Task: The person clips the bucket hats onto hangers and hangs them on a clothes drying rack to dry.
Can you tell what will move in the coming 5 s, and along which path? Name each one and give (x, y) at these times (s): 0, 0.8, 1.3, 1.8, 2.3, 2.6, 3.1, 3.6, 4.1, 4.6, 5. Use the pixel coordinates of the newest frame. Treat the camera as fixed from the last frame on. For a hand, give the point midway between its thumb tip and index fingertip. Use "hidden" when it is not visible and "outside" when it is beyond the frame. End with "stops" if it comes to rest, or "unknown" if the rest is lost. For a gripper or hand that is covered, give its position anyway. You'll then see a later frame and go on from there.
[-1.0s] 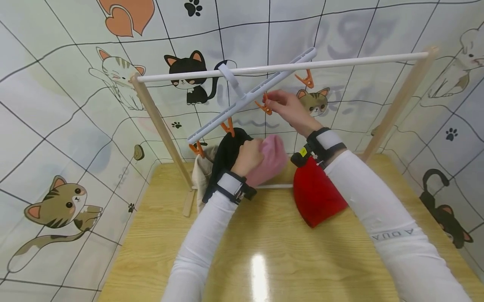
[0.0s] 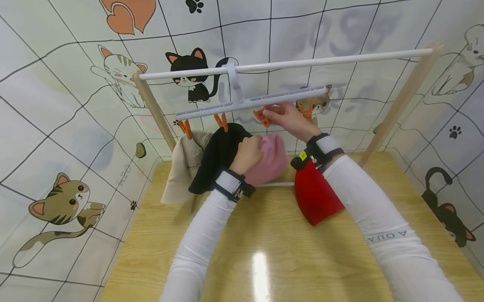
pink bucket hat: (271, 159) (272, 158) (272, 157) (273, 156) (272, 156) (275, 157) (280, 156) (283, 155) (281, 155) stops
pale blue hanger with orange clips: (244, 104) (247, 105) (247, 104) (247, 104) (247, 104) (249, 105) (252, 104) (254, 103) (253, 103) (249, 104) (247, 104)
left hand: (264, 148) (266, 144) (265, 142) (263, 137) (262, 137) (263, 139) (265, 140) (266, 140) (265, 139) (265, 134) (272, 129)
right hand: (266, 108) (270, 114) (271, 115) (270, 115) (272, 116) (281, 120) (311, 119) (320, 106) (318, 103) (315, 107) (315, 106)

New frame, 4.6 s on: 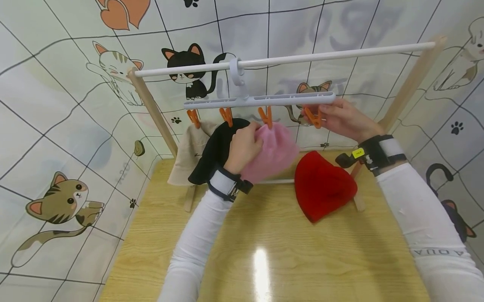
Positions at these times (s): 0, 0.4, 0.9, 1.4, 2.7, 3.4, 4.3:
pink bucket hat: (275, 152) (277, 152) (258, 153) stops
red bucket hat: (323, 185) (323, 185) (323, 185) (323, 185) (312, 184) (301, 186) (295, 188)
left hand: (264, 131) (270, 126) (299, 154) (317, 191) (311, 213) (306, 216) (313, 216)

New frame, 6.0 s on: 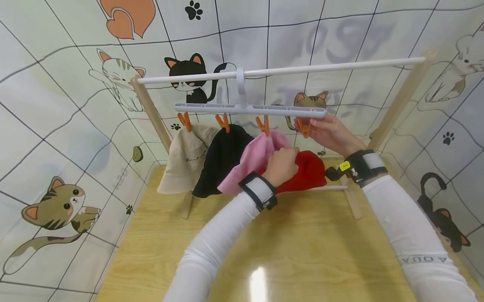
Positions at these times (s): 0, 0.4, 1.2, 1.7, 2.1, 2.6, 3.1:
red bucket hat: (304, 172) (305, 167) (305, 162) (304, 162) (304, 160) (302, 160) hidden
left hand: (300, 160) (300, 155) (300, 148) (299, 144) stops

